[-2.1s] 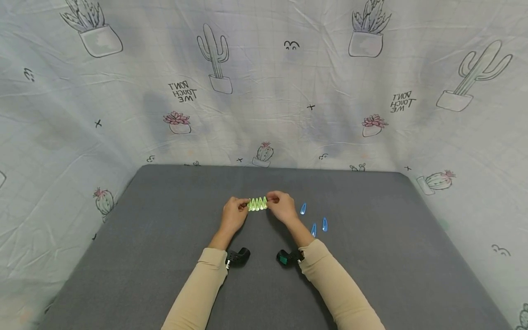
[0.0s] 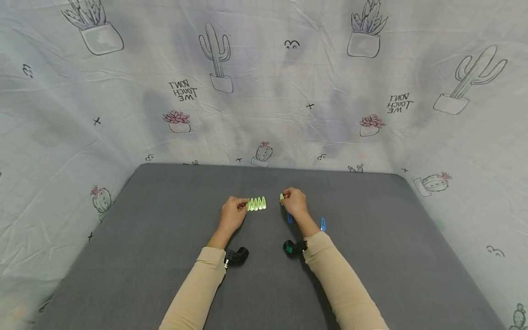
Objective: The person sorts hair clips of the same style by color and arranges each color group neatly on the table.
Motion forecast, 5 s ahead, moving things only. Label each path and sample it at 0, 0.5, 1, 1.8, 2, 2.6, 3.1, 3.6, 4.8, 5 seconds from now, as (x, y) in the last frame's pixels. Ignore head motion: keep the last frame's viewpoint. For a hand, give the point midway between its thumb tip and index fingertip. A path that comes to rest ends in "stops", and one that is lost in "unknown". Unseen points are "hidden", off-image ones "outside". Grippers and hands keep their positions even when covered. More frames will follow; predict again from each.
green hair clip: (281, 198) (282, 198) (278, 197) (269, 201) stops
left hand: (244, 205) (245, 205) (244, 204) (244, 204) (244, 203) (244, 204) (244, 204) (245, 197) (288, 212) (289, 213)
right hand: (280, 198) (279, 197) (277, 195) (267, 199) (267, 199) (266, 200) (267, 198) (280, 199) (322, 220) (321, 220)

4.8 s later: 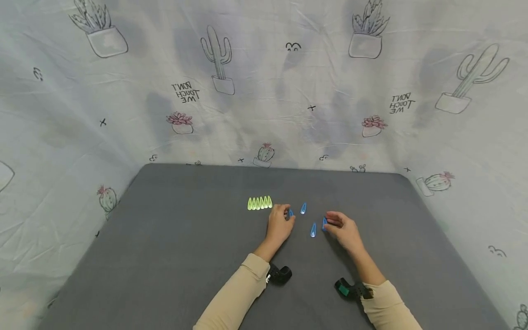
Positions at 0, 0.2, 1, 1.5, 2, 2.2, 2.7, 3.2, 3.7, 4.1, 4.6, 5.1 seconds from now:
blue hair clip: (291, 214) (291, 214) (290, 214) (290, 215) (273, 215) (262, 216) (251, 217) stops
blue hair clip: (324, 224) (324, 222) (324, 222) (324, 221) (325, 221) (325, 220) (324, 221) (324, 220) (324, 221) (322, 220) (300, 220) (272, 218)
left hand: (290, 213) (291, 213) (290, 214) (287, 213) (271, 213) (260, 214) (247, 215) stops
right hand: (324, 220) (323, 220) (324, 221) (324, 221) (324, 220) (325, 220) (324, 220) (324, 220) (324, 221) (321, 220) (298, 219) (270, 216)

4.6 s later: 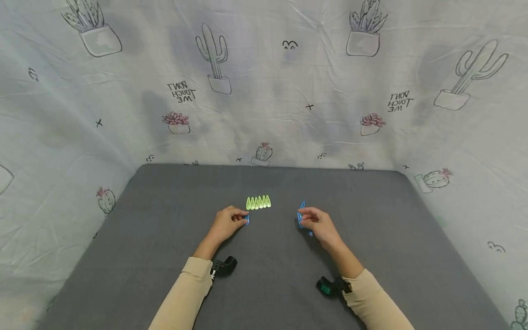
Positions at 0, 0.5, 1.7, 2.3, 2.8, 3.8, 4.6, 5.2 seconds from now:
blue hair clip: (299, 219) (271, 218) (251, 216) stops
right hand: (297, 218) (269, 216) (250, 215) (252, 215) (269, 213) (308, 218) (311, 224) (311, 226)

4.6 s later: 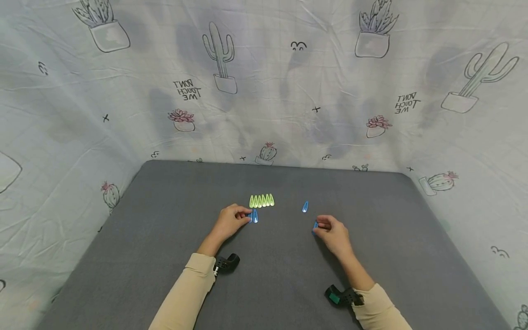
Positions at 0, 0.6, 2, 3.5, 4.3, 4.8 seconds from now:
blue hair clip: (315, 226) (316, 225) (292, 220) (261, 215) stops
right hand: (315, 225) (314, 227) (290, 218) (259, 212) (261, 209) (279, 207)

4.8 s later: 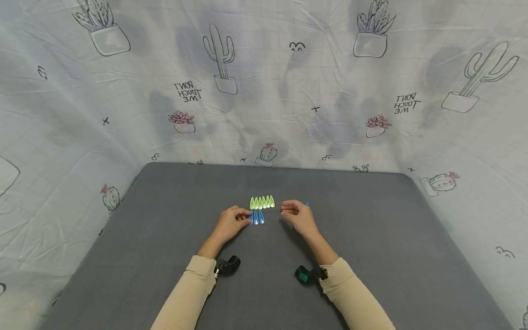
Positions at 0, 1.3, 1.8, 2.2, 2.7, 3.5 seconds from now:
blue hair clip: (308, 204) (306, 209) (306, 209) (306, 211) (299, 211) (274, 217)
right hand: (280, 209) (307, 207) (304, 207) (305, 208) (297, 208) (273, 215)

